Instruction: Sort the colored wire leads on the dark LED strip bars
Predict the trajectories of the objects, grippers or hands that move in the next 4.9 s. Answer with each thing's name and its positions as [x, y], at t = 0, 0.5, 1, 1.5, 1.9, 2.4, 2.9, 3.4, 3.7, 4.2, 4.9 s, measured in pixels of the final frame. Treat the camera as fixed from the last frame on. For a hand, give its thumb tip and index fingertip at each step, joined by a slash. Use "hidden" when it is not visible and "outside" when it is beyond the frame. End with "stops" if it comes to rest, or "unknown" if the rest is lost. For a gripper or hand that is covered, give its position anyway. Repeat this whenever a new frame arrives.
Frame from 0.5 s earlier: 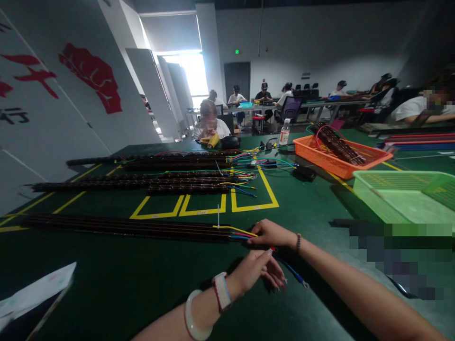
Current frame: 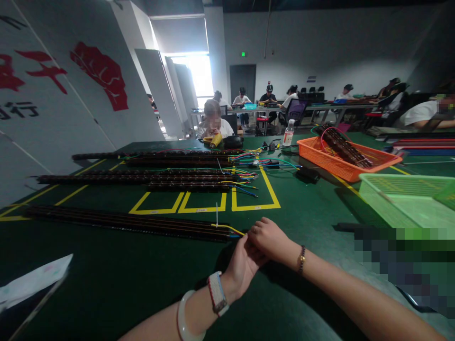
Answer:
dark LED strip bundle with yellow, red and blue leads: [127, 222] [129, 223] [133, 224] [134, 223] [134, 224] [135, 223] [135, 221] [131, 221] [134, 222] [139, 220] [140, 219]
right hand: [253, 240]/[254, 241] [255, 253]/[248, 242] [265, 258]/[270, 254] [267, 255]/[266, 252] [267, 250]/[268, 251] [269, 216]/[272, 216] [264, 215]/[266, 216] [265, 224]/[264, 218] [277, 234]/[272, 225] [268, 264]/[263, 255] [274, 239]/[268, 238]

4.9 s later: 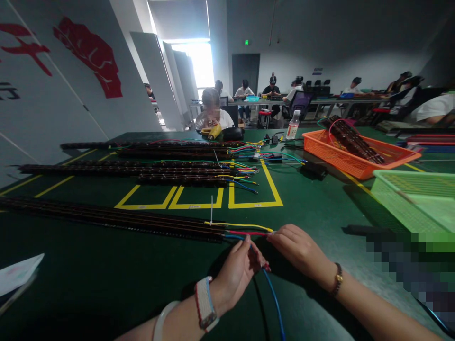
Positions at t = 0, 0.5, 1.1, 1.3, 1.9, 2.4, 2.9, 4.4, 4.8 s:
dark LED strip bundle with yellow, red and blue leads: [114, 218] [115, 218] [112, 219] [113, 219] [116, 221] [114, 222] [110, 224] [99, 230] [97, 234]
left hand: [250, 235]/[256, 249] [249, 234]/[254, 251] [248, 235]/[255, 249] [248, 235]/[255, 249] [266, 250]/[266, 289] [266, 250]/[265, 288] [265, 248]/[264, 285] [276, 259]/[271, 292] [266, 245]/[278, 272]
right hand: [276, 244]/[269, 241] [272, 239]/[265, 235] [277, 278]/[263, 281] [276, 292]/[266, 288] [279, 272]/[271, 263] [274, 282]/[268, 278] [279, 275]/[260, 271] [252, 237]/[259, 245] [252, 243]/[256, 246]

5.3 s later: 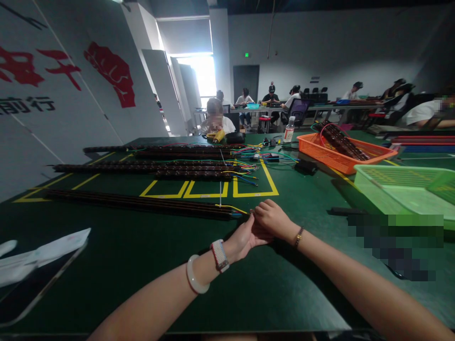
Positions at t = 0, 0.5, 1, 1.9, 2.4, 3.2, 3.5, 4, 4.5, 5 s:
left hand: [253, 212]/[270, 224] [252, 212]/[261, 217] [252, 211]/[260, 217] [255, 214]/[258, 217] [254, 213]/[261, 217] [254, 213]/[260, 220] [256, 213]/[260, 220] [256, 214]/[261, 220] [255, 213]/[261, 221] [254, 212]/[262, 217]
right hand: [255, 217]/[257, 218] [255, 219]/[252, 215] [256, 220]/[255, 219] [258, 220]/[262, 220] [264, 230]/[266, 231] [268, 206]/[274, 204] [264, 205]/[270, 205] [265, 208]/[266, 207] [259, 239]/[267, 235] [265, 217]/[270, 221]

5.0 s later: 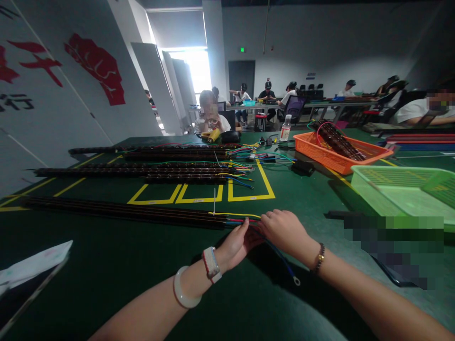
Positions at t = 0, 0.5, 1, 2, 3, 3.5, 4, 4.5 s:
dark LED strip bundle with yellow, red and blue leads: [127, 211] [127, 210] [128, 210] [131, 208] [129, 209] [124, 209] [113, 204] [130, 185]
left hand: [250, 219]/[258, 224] [248, 219]/[253, 230] [249, 219]/[255, 230] [260, 230]/[269, 245] [261, 231]/[268, 244] [262, 232]/[269, 245] [261, 229]/[267, 242] [176, 205]/[180, 202]
right hand: [261, 224]/[266, 228] [259, 218]/[265, 222] [262, 245]/[272, 265] [266, 233]/[279, 242] [260, 205]/[256, 205] [247, 226]/[251, 229] [244, 222]/[258, 231] [249, 188]/[254, 194]

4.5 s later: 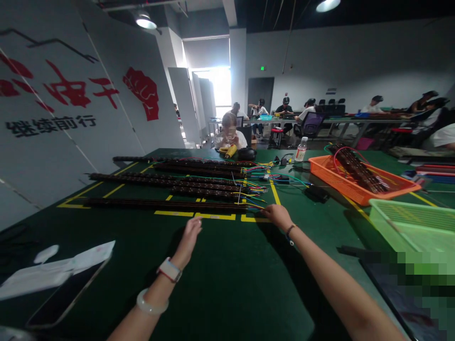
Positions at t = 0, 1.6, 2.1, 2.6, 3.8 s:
dark LED strip bundle with yellow, red and blue leads: [169, 206] [178, 194] stops
dark LED strip bundle with long green wire: hidden [191, 174] [191, 173] [192, 170] [182, 168]
left hand: [197, 221]/[200, 218] [179, 198]/[167, 194] [180, 197]/[170, 193] unknown

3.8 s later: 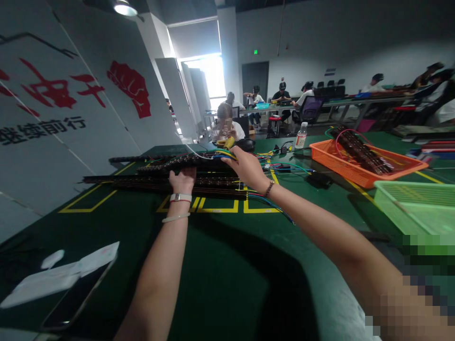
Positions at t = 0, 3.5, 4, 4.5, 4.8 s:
dark LED strip bundle with long green wire: [178, 164] [172, 221] [170, 220] [166, 222] [164, 221]
right hand: [222, 160]/[229, 159] [256, 239]/[257, 249] [251, 236]/[255, 247] [250, 252]/[253, 249] [252, 243]/[253, 246]

